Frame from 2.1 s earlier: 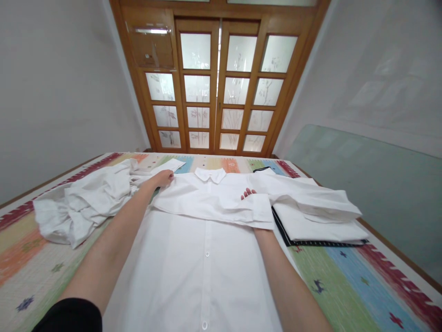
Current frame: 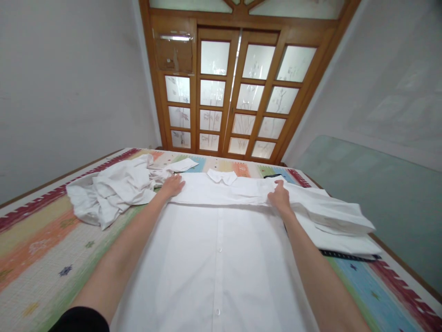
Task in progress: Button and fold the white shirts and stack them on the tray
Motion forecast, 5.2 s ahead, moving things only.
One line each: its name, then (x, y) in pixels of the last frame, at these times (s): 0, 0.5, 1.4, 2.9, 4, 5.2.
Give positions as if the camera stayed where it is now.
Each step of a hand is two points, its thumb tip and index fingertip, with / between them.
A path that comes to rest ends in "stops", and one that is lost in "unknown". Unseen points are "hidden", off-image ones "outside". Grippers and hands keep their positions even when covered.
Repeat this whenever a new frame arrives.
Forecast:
white button-up shirt: (220, 240) (219, 239) (219, 241) (218, 242) (217, 240) (220, 262)
left hand: (183, 183)/(182, 179) (180, 182)/(181, 176) (207, 196)/(204, 188) (190, 185)/(189, 185) (187, 179)/(188, 176) (187, 253)/(191, 230)
right hand: (272, 196)/(274, 183) (247, 197)/(245, 191) (236, 204)/(232, 196) (246, 209)/(249, 202) (249, 208)/(254, 203) (248, 290)/(238, 259)

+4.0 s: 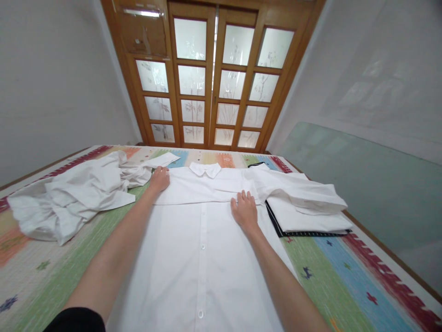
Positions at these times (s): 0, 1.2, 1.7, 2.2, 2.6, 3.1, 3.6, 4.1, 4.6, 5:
white button-up shirt: (203, 236) (204, 260) (201, 268) (201, 270) (202, 274) (203, 274) (204, 257) (206, 253) stops
left hand: (167, 175)/(169, 172) (167, 257)/(172, 231) outside/(148, 278) (201, 299)/(209, 256) (199, 301)/(206, 256) outside/(208, 317) (197, 208)/(196, 196) (196, 208)/(195, 197) (186, 195)/(170, 182) (196, 189)/(181, 178)
right hand: (233, 200)/(238, 194) (232, 284)/(222, 255) outside outside outside (283, 210)/(280, 203) (299, 195)/(312, 184) (285, 170)/(294, 149) (210, 204)/(191, 196) (233, 198)/(222, 189)

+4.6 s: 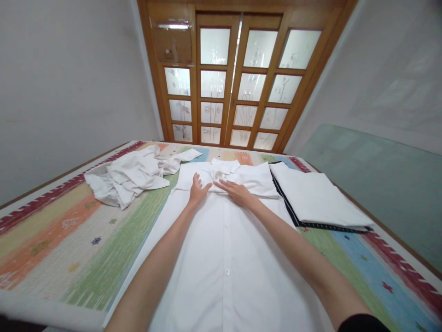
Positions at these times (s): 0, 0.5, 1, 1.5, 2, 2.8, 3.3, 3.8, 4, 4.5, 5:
white button-up shirt: (227, 234) (227, 233) (225, 233) (226, 234) (227, 227) (227, 226) (226, 227) (226, 229) (226, 228) (218, 229) (219, 227)
left hand: (210, 183)/(197, 171) (219, 179)/(206, 169) (194, 175)/(189, 170) (181, 177)/(179, 174) (180, 178)/(178, 173) (177, 180)/(174, 173) (177, 181)/(177, 173) (200, 184)/(200, 179) (196, 185)/(194, 177) (187, 186)/(184, 179) (186, 185)/(183, 180)
right hand: (231, 192)/(214, 184) (252, 189)/(242, 180) (272, 191)/(264, 183) (262, 186)/(257, 180) (255, 173)/(255, 175) (253, 172)/(252, 169) (254, 178)/(261, 174) (252, 182)/(260, 177) (251, 182)/(258, 177) (245, 180)/(252, 176) (262, 172)/(257, 167)

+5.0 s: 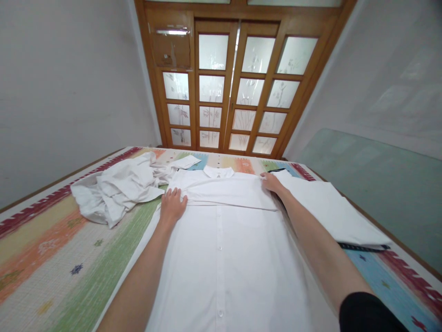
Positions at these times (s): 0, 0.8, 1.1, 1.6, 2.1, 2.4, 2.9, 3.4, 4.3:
left hand: (184, 196)/(180, 191) (185, 196)/(181, 191) (185, 196)/(181, 190) (186, 197)/(181, 190) (202, 195)/(199, 187) (210, 196)/(204, 186) (199, 186)/(194, 179) (185, 179)/(177, 174) (202, 190)/(197, 183)
right hand: (265, 181)/(260, 176) (262, 178)/(260, 173) (243, 185)/(247, 180) (257, 191)/(264, 186) (246, 196)/(250, 189) (253, 197)/(255, 189) stops

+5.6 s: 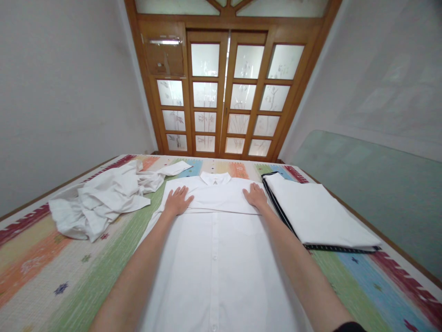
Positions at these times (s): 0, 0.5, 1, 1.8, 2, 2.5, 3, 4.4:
white button-up shirt: (215, 249) (215, 251) (215, 254) (215, 272) (214, 273) (215, 280) (215, 281) (218, 279)
left hand: (192, 197)/(188, 189) (192, 196)/(187, 188) (189, 203)/(187, 194) (161, 241)/(158, 223) (149, 246)/(143, 229) (140, 250)/(138, 241) (143, 257)/(149, 238) (140, 245)/(134, 250)
right hand: (245, 190)/(252, 185) (244, 192)/(251, 186) (246, 207)/(246, 197) (278, 271)/(280, 244) (291, 289)/(286, 257) (306, 278)/(302, 259) (291, 264)/(296, 262) (296, 244)/(297, 249)

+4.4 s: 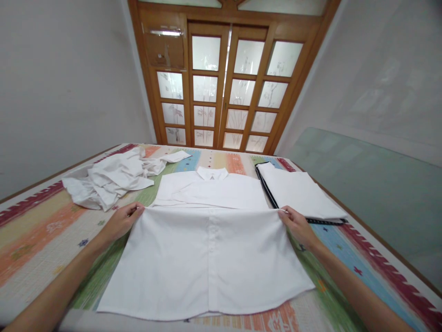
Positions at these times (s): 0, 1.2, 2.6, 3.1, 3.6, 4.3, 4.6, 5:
white button-up shirt: (213, 236) (211, 237) (210, 227) (211, 224) (210, 237) (210, 231) stops
right hand: (276, 212)/(278, 217) (281, 232)/(278, 219) (276, 222)/(284, 228) (271, 221)/(275, 226) (275, 232)/(285, 241) (275, 229)/(282, 235) (278, 242)/(293, 249) (284, 232)/(297, 240)

